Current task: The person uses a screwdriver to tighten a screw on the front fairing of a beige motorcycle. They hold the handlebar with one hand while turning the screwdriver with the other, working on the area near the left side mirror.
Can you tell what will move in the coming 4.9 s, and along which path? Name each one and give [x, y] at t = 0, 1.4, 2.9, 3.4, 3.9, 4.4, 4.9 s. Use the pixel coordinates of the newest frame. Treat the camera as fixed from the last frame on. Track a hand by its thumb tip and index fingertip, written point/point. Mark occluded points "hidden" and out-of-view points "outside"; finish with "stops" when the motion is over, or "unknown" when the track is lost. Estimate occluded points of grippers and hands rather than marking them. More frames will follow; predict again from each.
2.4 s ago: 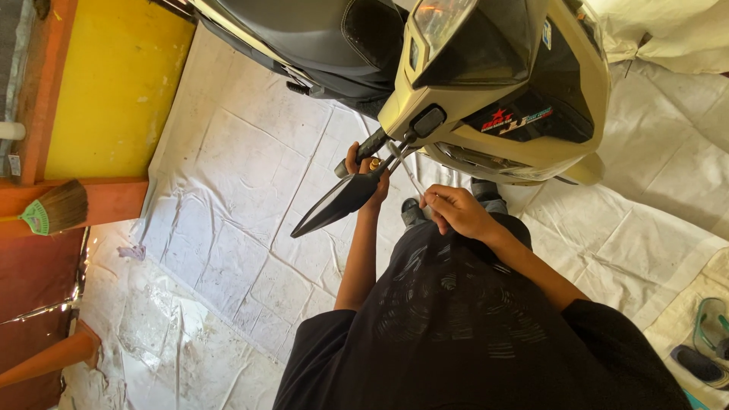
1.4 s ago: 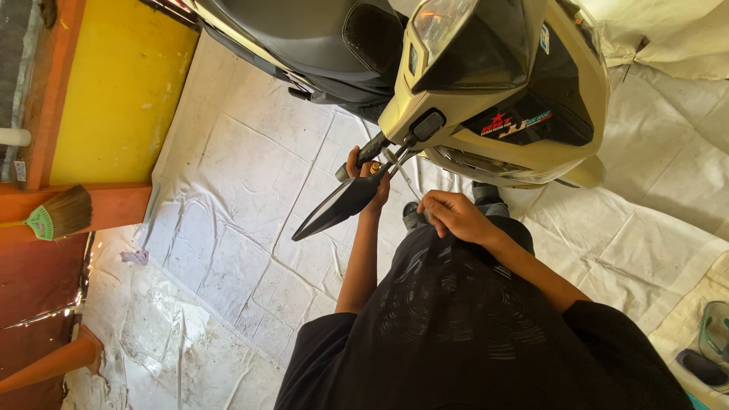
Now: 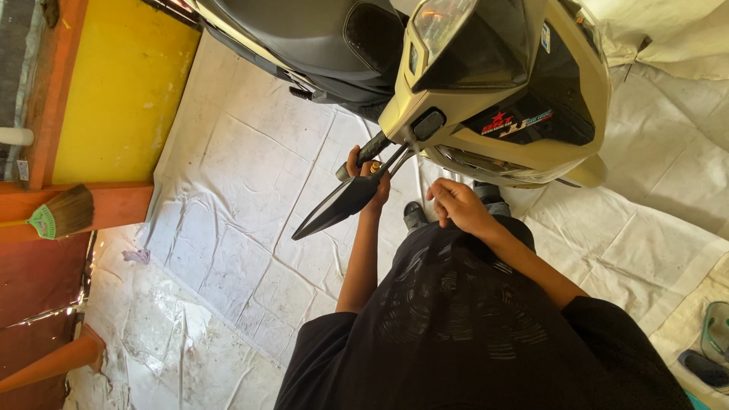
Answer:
slim gray toothbrush-like tool: [421, 178] [419, 169] [412, 174] [417, 162] [415, 171] [413, 171] [421, 154]

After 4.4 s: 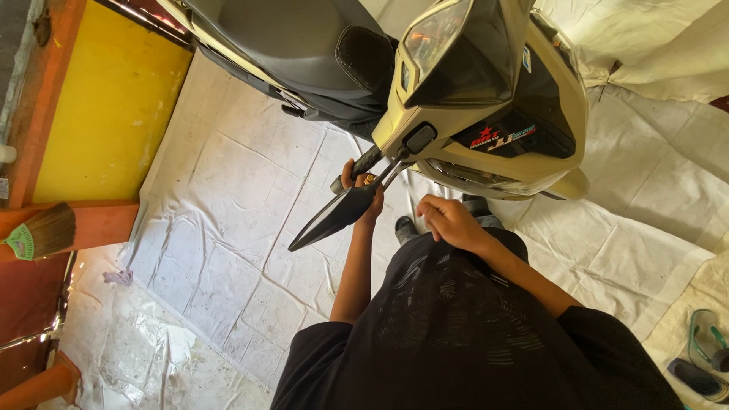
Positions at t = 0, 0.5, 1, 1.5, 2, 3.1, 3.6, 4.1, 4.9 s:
slim gray toothbrush-like tool: [410, 189] [418, 173] [398, 193] [414, 175] [400, 191] [412, 178] [406, 184] [411, 177] [405, 188]

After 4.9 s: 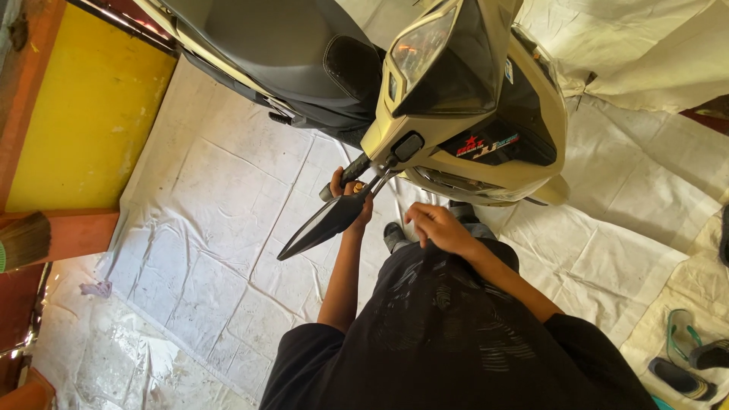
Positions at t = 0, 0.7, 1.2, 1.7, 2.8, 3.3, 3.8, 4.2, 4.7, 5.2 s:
slim gray toothbrush-like tool: [395, 194] [405, 186] [389, 197] [402, 182] [400, 186] [396, 191] [397, 187] [390, 196] [405, 180] [390, 194]

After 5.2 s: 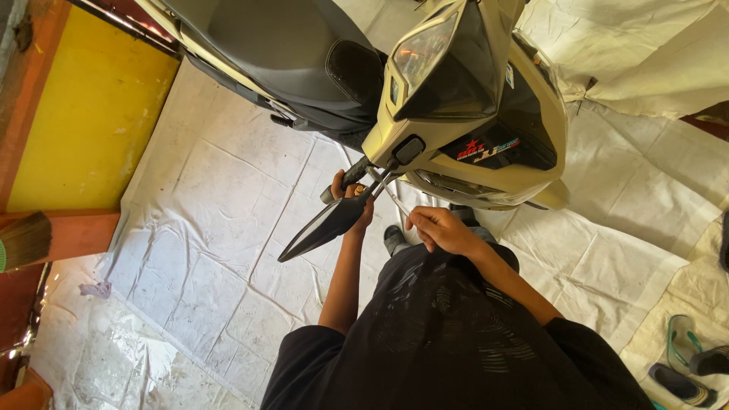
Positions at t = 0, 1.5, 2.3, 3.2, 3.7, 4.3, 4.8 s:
slim gray toothbrush-like tool: [393, 197] [403, 186] [390, 196] [402, 184] [391, 196] [386, 200] [403, 187]
right hand: [415, 216]/[409, 230] [418, 206]/[410, 209] [410, 219]/[403, 226] [417, 207]/[410, 214] [407, 216]/[401, 225] [405, 219]/[398, 228] [419, 211]/[411, 219]

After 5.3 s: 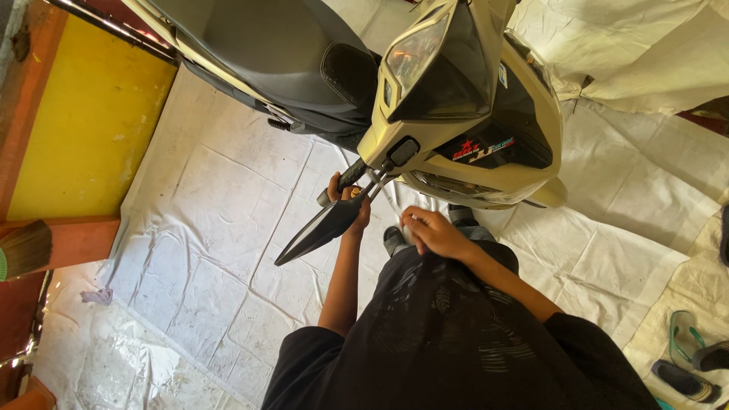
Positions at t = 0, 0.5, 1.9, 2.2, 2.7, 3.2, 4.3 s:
slim gray toothbrush-like tool: [390, 198] [401, 186] [420, 191] [426, 187] [426, 187] [429, 184] [409, 206]
small clear spray bottle with gold nozzle: [355, 196] [355, 195] [408, 234] [424, 240] [400, 221] [402, 208] [357, 220]
left hand: [363, 186]/[362, 190] [364, 186]/[362, 188] [409, 212]/[381, 204] [417, 225]/[381, 206] [412, 211]/[376, 196] [410, 201]/[391, 180] [368, 219]/[358, 210]
right hand: [408, 218]/[402, 226] [417, 211]/[411, 218] [441, 208]/[442, 217] [448, 199]/[447, 206] [448, 200]/[448, 204] [452, 198]/[453, 204] [426, 230]/[427, 232]

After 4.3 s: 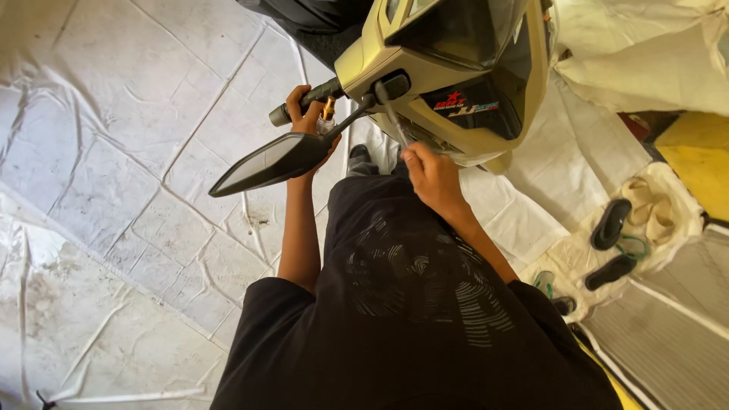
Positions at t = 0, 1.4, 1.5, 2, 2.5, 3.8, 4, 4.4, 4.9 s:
slim gray toothbrush-like tool: [394, 121] [401, 95] [384, 102] [410, 88] [392, 94] [412, 84] [403, 88] [409, 85] [384, 98]
small clear spray bottle with gold nozzle: [325, 124] [319, 106] [319, 106] [320, 110] [322, 110] [327, 119] stops
left hand: [337, 126]/[329, 112] [327, 93]/[321, 89] [330, 94]/[325, 92] [328, 96]/[324, 97] [330, 94]/[326, 95] [335, 105]/[329, 104] stops
right hand: [406, 153]/[404, 155] [409, 127]/[399, 131] [398, 133]/[391, 137] [419, 120]/[411, 124] [406, 124]/[398, 129] [421, 107]/[410, 116] [415, 113]/[405, 120] [420, 110]/[410, 117] [402, 123]/[394, 128]

